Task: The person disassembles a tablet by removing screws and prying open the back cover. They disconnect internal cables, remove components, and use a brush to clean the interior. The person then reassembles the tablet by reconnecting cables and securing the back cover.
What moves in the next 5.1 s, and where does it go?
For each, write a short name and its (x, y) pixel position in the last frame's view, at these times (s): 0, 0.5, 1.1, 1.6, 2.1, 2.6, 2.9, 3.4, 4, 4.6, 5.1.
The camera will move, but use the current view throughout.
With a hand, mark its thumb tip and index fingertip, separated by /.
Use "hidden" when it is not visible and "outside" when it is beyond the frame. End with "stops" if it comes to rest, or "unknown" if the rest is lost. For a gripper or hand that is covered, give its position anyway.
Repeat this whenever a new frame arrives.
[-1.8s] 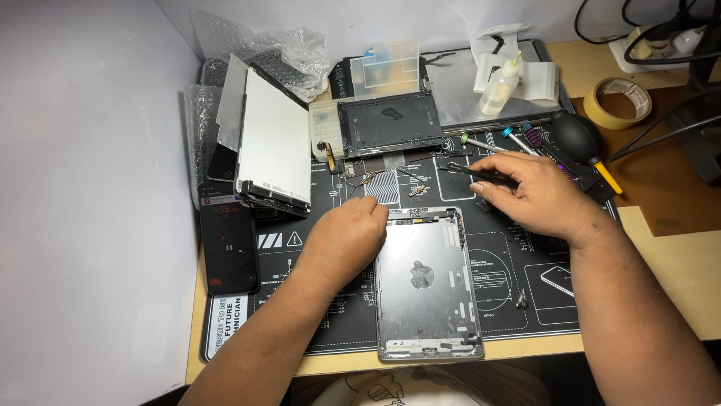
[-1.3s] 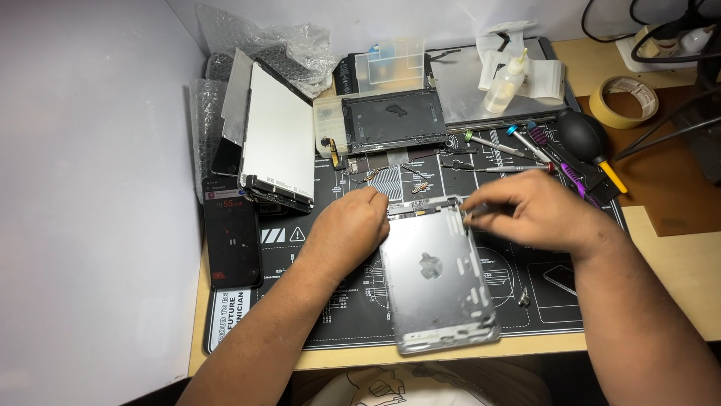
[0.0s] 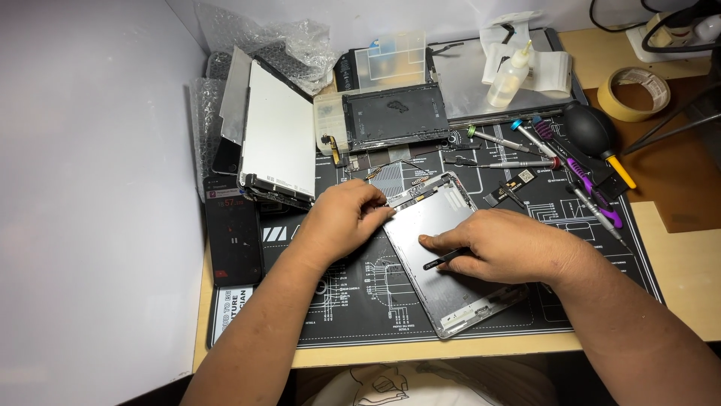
left hand: (383, 208)/(382, 203) (383, 202)/(380, 206) (382, 194)/(377, 199) (379, 189)/(373, 195) (383, 207)/(378, 194) (382, 198)/(378, 202) (379, 193)/(379, 199) (376, 189)/(375, 199) (390, 188)/(385, 191) (383, 183)/(373, 193) (390, 186)/(375, 196)

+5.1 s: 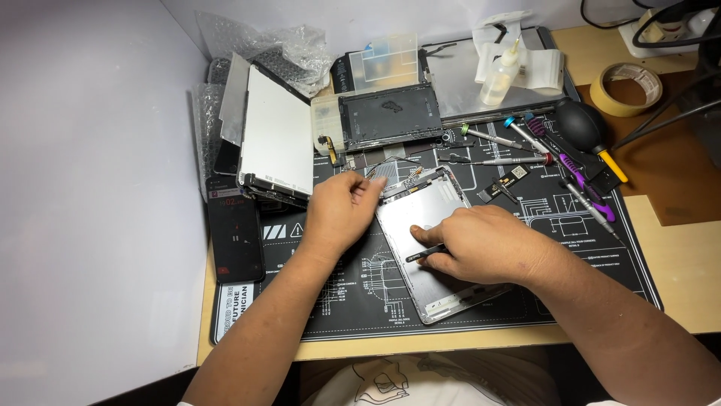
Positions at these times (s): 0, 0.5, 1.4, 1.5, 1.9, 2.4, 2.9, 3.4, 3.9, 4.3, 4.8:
black tweezers: (429, 251) (430, 251) (429, 246) (426, 246) (449, 212) (494, 167) (511, 163) (533, 281) (493, 250) (394, 204) (426, 206)
left hand: (381, 184)/(368, 194) (373, 185)/(369, 194) (352, 189)/(352, 185) (348, 200)/(347, 153) (351, 185)/(343, 192) (336, 186)/(344, 167) (324, 212)/(340, 202) (388, 218)/(399, 205) (391, 210)/(393, 196) (383, 194)/(385, 183) (376, 213)/(381, 205)
right hand: (428, 257)/(426, 237) (428, 257)/(427, 237) (431, 252)/(424, 234) (430, 253)/(421, 233) (452, 221)/(434, 197) (480, 176)/(476, 158) (491, 170)/(500, 168) (534, 293)/(541, 295) (509, 259)/(524, 256) (396, 207)/(401, 206) (417, 207)/(411, 214)

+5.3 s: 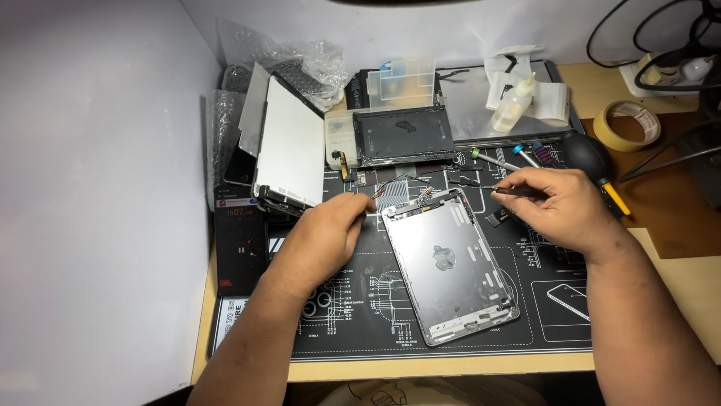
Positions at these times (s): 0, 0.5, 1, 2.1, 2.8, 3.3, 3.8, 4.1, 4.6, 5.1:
silver tablet back housing: (449, 266) (449, 266) (449, 266) (449, 266) (449, 266) (449, 266) (438, 272) (388, 287) (391, 276) (397, 258)
black tweezers: (518, 192) (531, 180) (524, 185) (525, 194) (465, 235) (502, 207) (508, 192) (507, 197) (489, 201) hidden
left hand: (356, 220)/(371, 211) (349, 210)/(350, 208) (366, 227)/(364, 220) (397, 275)/(393, 268) (376, 208)/(374, 200) (372, 204)/(374, 203) (383, 239)/(382, 201) (366, 224)/(374, 195) (368, 220)/(378, 196) (357, 207)/(375, 181)
right hand: (499, 200)/(499, 188) (518, 188)/(520, 175) (515, 201)/(515, 185) (512, 207)/(510, 190) (462, 241)/(447, 226) (475, 218)/(475, 205) (506, 200)/(510, 200) (510, 212)/(514, 201) (497, 207)/(492, 194) (467, 206)/(449, 203)

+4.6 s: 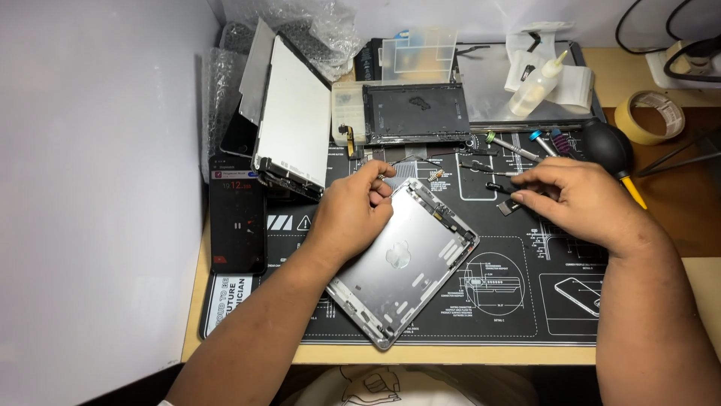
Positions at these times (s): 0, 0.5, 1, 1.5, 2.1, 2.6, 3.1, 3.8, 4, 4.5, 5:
silver tablet back housing: (398, 263) (406, 244) (423, 237) (416, 264) (425, 266) (429, 266) (459, 228) (453, 235) (456, 259) (457, 272) (471, 286)
left hand: (382, 203)/(393, 178) (371, 189)/(391, 162) (385, 180)/(392, 148) (389, 168)/(422, 166) (361, 150)/(422, 167) (361, 153)/(422, 165) (385, 169)/(419, 173) (403, 204)/(432, 196) (406, 206)/(433, 197) (423, 214)/(426, 175) (421, 214)/(427, 198)
right hand: (518, 198)/(513, 183) (491, 195)/(470, 190) (496, 184)/(476, 174) (516, 246)/(496, 204) (528, 251)/(508, 208) (534, 251)/(514, 208) (579, 202)/(550, 176) (560, 197)/(531, 165) (538, 192)/(512, 177) (512, 186)/(491, 178) (494, 189)/(477, 189)

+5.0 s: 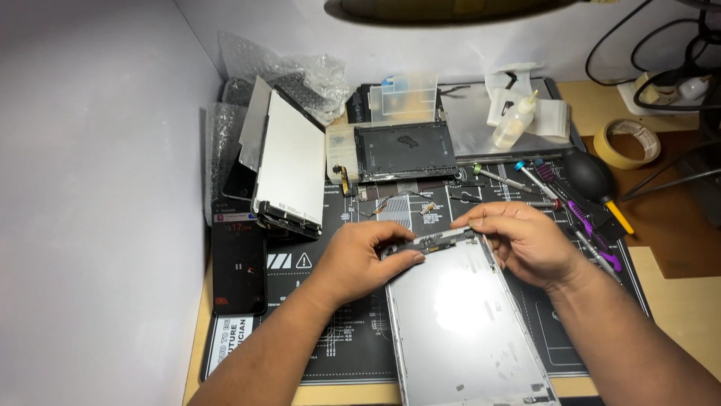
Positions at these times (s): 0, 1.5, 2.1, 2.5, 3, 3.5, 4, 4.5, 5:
silver tablet back housing: (464, 321) (446, 309) (439, 302) (439, 302) (439, 302) (438, 287) (442, 292) (438, 292) (434, 289)
left hand: (410, 252)/(415, 236) (398, 248)/(403, 233) (383, 218)/(389, 214) (368, 210)/(377, 206) (394, 242)/(394, 231) (392, 226)/(389, 216) (388, 227)/(398, 224) (386, 235)/(396, 229) (386, 221)/(391, 209)
right hand: (481, 223)/(465, 223) (465, 217)/(457, 227) (479, 221)/(473, 212) (472, 219)/(457, 211) (471, 220)/(458, 217) (477, 221)/(464, 210) (475, 219)/(460, 201) (475, 221)/(457, 204) (467, 225)/(454, 201)

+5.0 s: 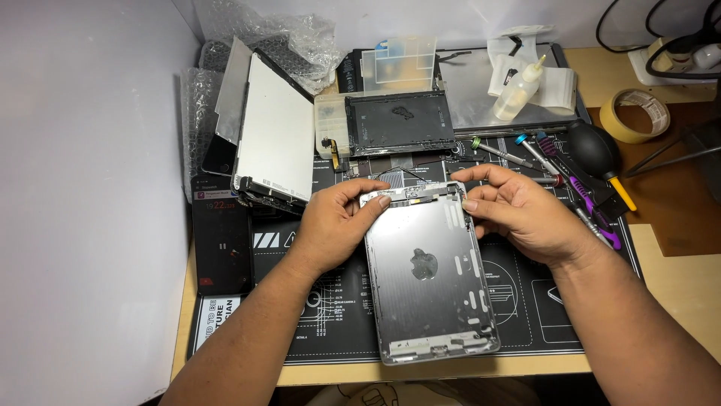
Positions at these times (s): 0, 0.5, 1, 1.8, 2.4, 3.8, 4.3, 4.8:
silver tablet back housing: (429, 272) (434, 263) (461, 270) (458, 268) (436, 227) (457, 201) (450, 181) (438, 211)
left hand: (379, 200)/(385, 188) (358, 173)/(366, 181) (353, 164)/(360, 201) (379, 195)/(398, 186) (382, 191)/(375, 201) (379, 205)/(393, 194) (384, 202)/(385, 189) (380, 196)/(388, 207)
right hand: (466, 205)/(452, 179) (475, 198)/(467, 169) (481, 197)/(464, 179) (482, 194)/(466, 176) (500, 174)/(498, 147) (490, 197)/(484, 187) (501, 180)/(518, 199) (504, 215)/(493, 207)

